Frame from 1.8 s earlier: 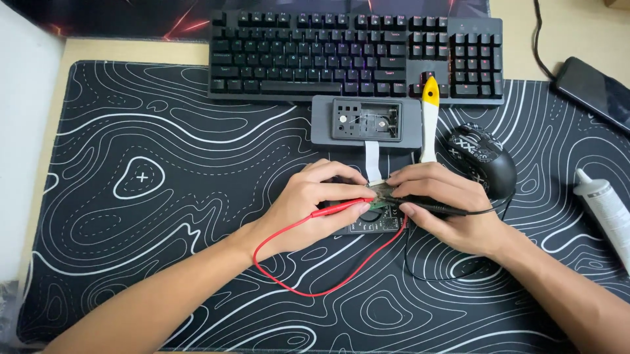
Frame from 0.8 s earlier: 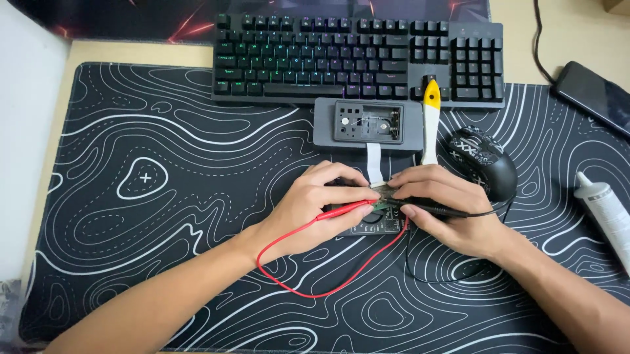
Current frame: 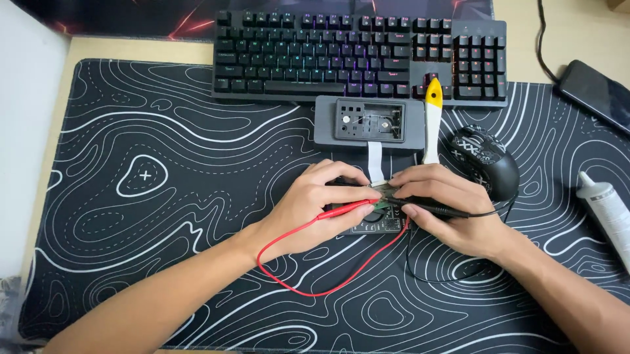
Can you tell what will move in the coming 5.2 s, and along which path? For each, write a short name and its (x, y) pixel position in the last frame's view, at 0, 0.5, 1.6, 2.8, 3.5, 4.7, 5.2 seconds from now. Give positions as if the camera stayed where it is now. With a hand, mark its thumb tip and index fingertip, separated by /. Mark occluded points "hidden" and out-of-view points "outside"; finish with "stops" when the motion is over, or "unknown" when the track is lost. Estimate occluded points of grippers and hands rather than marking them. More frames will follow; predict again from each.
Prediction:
black multimeter probe: (435, 207) (435, 209) (441, 207) (438, 207) (472, 186) (442, 194) (441, 177)
right hand: (404, 203)/(396, 198) (404, 205)/(396, 198) (411, 201)/(399, 197) (407, 201)/(397, 196) (443, 183)/(437, 173) (412, 191)/(406, 187) (431, 180)/(419, 159)

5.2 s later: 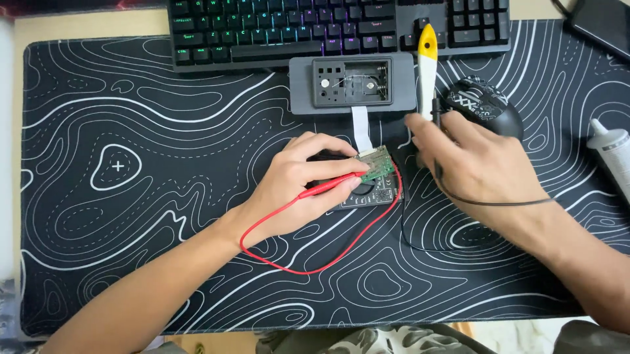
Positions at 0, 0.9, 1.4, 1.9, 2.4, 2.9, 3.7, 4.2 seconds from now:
black multimeter probe: (437, 138) (433, 153) (427, 159) (433, 152) (430, 173) (429, 161) stops
right hand: (427, 142)/(412, 119) (414, 142)/(434, 125) (405, 147)/(431, 140) (408, 138)/(422, 127) (400, 174)/(384, 167) (405, 162)/(394, 150) (402, 162)/(395, 152) (399, 163)/(397, 148)

